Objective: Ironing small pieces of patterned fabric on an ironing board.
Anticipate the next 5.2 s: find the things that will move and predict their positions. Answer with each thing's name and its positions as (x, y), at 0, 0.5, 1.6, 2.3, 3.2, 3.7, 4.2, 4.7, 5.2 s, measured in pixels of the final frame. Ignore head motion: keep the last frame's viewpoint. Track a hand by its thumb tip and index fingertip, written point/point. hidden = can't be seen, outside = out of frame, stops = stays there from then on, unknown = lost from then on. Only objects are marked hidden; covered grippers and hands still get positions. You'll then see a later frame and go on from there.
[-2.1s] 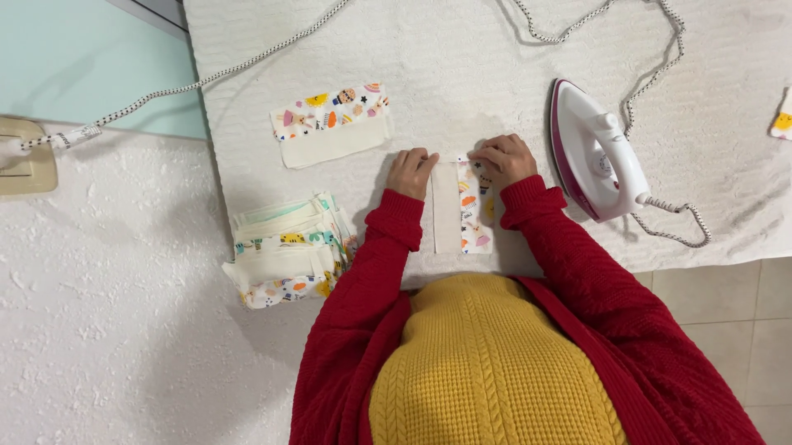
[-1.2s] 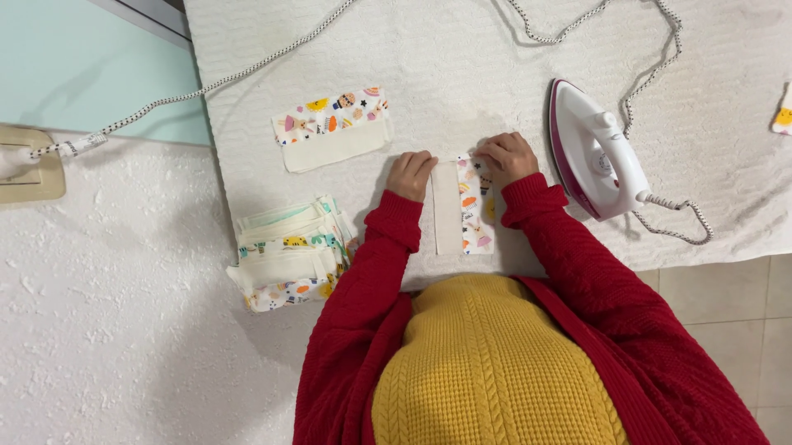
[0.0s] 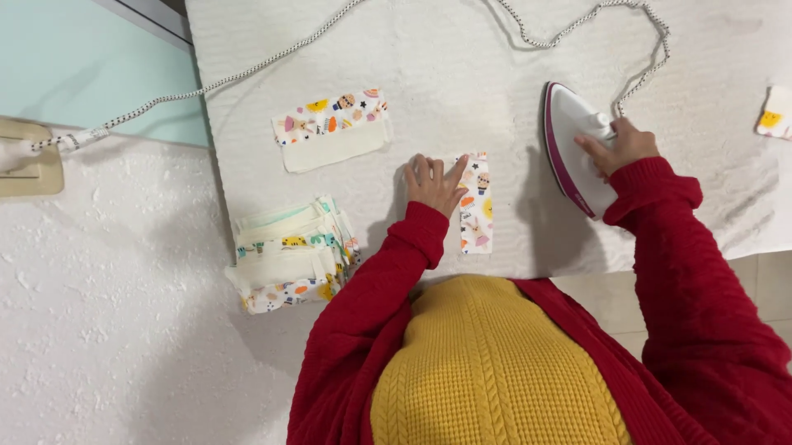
white and magenta iron: (587, 148) (517, 169) (473, 157) (451, 158) stops
left hand: (464, 189)/(463, 155) (463, 190)/(462, 156) (413, 195)/(412, 197) (407, 192)/(404, 202) (400, 196)/(399, 196) (399, 201)/(397, 200) stops
right hand: (580, 135)/(613, 124) (505, 167)/(533, 158) (460, 173)/(479, 150) (437, 178)/(460, 154) stops

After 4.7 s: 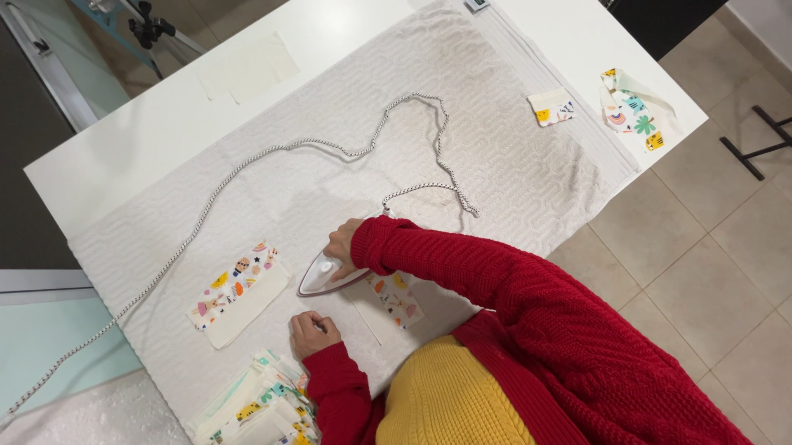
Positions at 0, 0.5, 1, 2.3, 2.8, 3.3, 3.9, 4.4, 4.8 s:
white and magenta iron: (339, 262) (339, 261) (340, 260) (368, 245) (394, 221) (364, 251) (355, 253) stops
left hand: (320, 321)/(317, 321) (321, 318)/(318, 318) (323, 308)/(317, 315) (311, 326)/(303, 322) (313, 326)/(304, 324) (327, 322)/(318, 317) (357, 298)/(329, 279) stops
right hand: (335, 283)/(347, 255) (335, 283)/(348, 255) (337, 283)/(349, 255) (353, 256)/(381, 239) (376, 223)/(399, 209) (352, 254)/(373, 241) (344, 262)/(365, 256) stops

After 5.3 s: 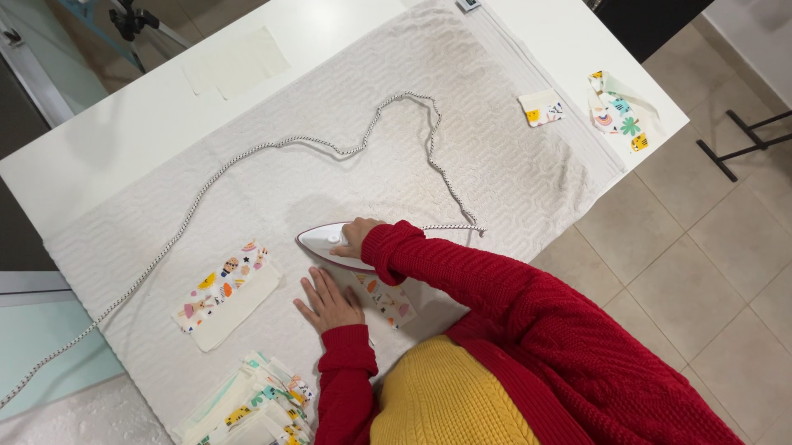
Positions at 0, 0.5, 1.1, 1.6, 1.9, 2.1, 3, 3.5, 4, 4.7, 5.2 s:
white and magenta iron: (345, 245) (345, 246) (365, 245) (405, 221) (411, 216) stops
cream and patterned fabric piece: (375, 298) (375, 298) (375, 298) (364, 302) (361, 302) (359, 302) (344, 298) (351, 295) (342, 284) (353, 297) (348, 292)
left hand: (349, 288)/(319, 270) (349, 289)/(320, 270) (340, 295)/(310, 276) (337, 271)/(327, 265) (339, 271)/(333, 270) (339, 275)/(329, 263) (353, 346)/(345, 338) (345, 316)/(349, 315) (316, 281)/(321, 282) (364, 337)/(363, 328) (362, 344)/(363, 346)
right hand: (333, 255)/(356, 247) (333, 255)/(356, 244) (355, 244)/(380, 235) (391, 223)/(409, 193) (372, 272)/(375, 244) (363, 296)/(360, 263) (350, 273)/(343, 249) (346, 264)/(338, 249) (344, 253)/(339, 232) (386, 323)/(387, 297) (407, 197)/(425, 182)

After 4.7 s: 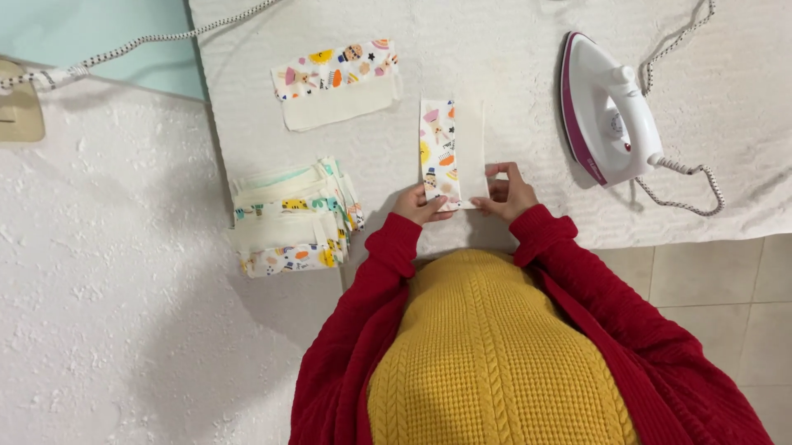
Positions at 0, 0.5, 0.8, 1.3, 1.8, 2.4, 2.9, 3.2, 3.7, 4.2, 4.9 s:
white and magenta iron: (609, 111) (597, 102) (502, 196) (503, 211) (524, 213) (583, 100) (603, 90) stops
left hand: (445, 198)/(446, 190) (439, 203)/(436, 205) (435, 201)/(435, 204) (431, 200)/(433, 202) (432, 201)/(433, 203) (437, 115)/(432, 92) (438, 108)/(434, 100) (435, 108)/(436, 102) (427, 122)/(433, 109) (441, 135)/(444, 106) (452, 135)/(459, 106)
right hand: (473, 200)/(489, 177) (597, 81)/(629, 76) (497, 205)/(522, 180) (491, 220)/(519, 205) (515, 223)/(544, 210) (560, 103)/(605, 81) (455, 116)/(456, 99) (462, 111)/(463, 104) (461, 112)/(461, 108) (472, 108)/(470, 104) (491, 105)/(485, 98)

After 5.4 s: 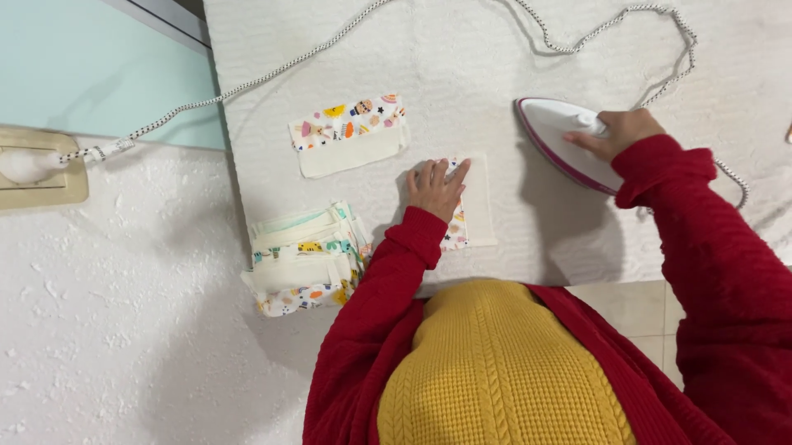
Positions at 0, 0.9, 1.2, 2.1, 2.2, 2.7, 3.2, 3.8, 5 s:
white and magenta iron: (579, 145) (489, 153) (495, 151) (494, 151) (483, 151) (456, 152) (479, 156) (526, 160) (503, 160)
left hand: (461, 186)/(465, 162) (429, 190)/(418, 171) (425, 184)/(415, 166) (419, 170)/(425, 163) (413, 171)/(418, 167) (390, 184)/(393, 184) (426, 190)/(422, 175) (427, 193)/(428, 166) (430, 165)/(430, 159)
right hand: (564, 139)/(600, 132) (479, 168)/(511, 152) (485, 166)/(517, 151) (481, 166)/(513, 148) (471, 168)/(505, 149) (446, 170)/(477, 148) (466, 169)/(506, 157) (511, 166)/(552, 158) (486, 166)/(529, 167)

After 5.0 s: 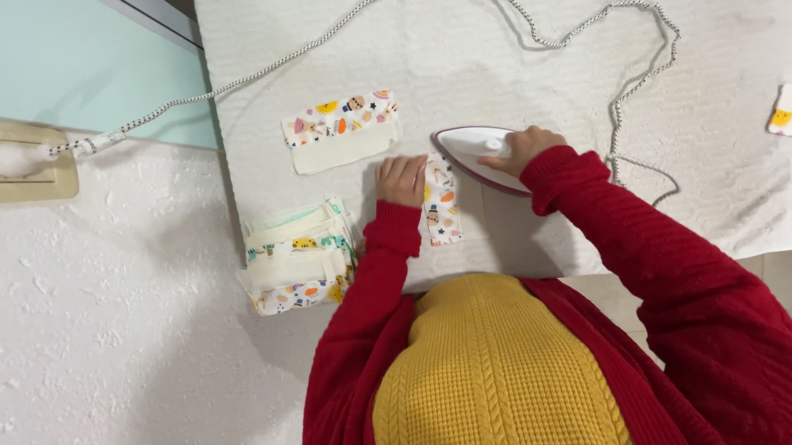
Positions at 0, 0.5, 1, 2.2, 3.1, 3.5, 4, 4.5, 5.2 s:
white and magenta iron: (495, 158) (573, 157) (577, 167) (577, 167) (577, 167) (577, 167) (577, 167) (577, 167) (568, 164)
cream and patterned fabric piece: (455, 199) (455, 194) (451, 189) (289, 282) (288, 276) (291, 277) (286, 283) stops
cream and patterned fabric piece: (343, 131) (343, 131) (343, 131) (343, 131) (335, 121) (337, 123) (331, 138) (454, 224) (447, 201)
left hand: (423, 164)/(424, 158) (446, 156)/(443, 151) (445, 148)/(442, 147) (257, 293)/(222, 289) (273, 265)/(245, 258) (277, 270)/(249, 262) (342, 207)/(320, 185) (426, 234)/(421, 229) (411, 215)/(405, 212)
right hand: (478, 165)/(520, 166) (554, 154)/(601, 156) (490, 170)/(501, 152) (371, 144)/(372, 143) (397, 123)/(390, 117) (392, 134)/(390, 129) (380, 142)/(377, 137) (492, 184)/(493, 178) (566, 151)/(597, 136)

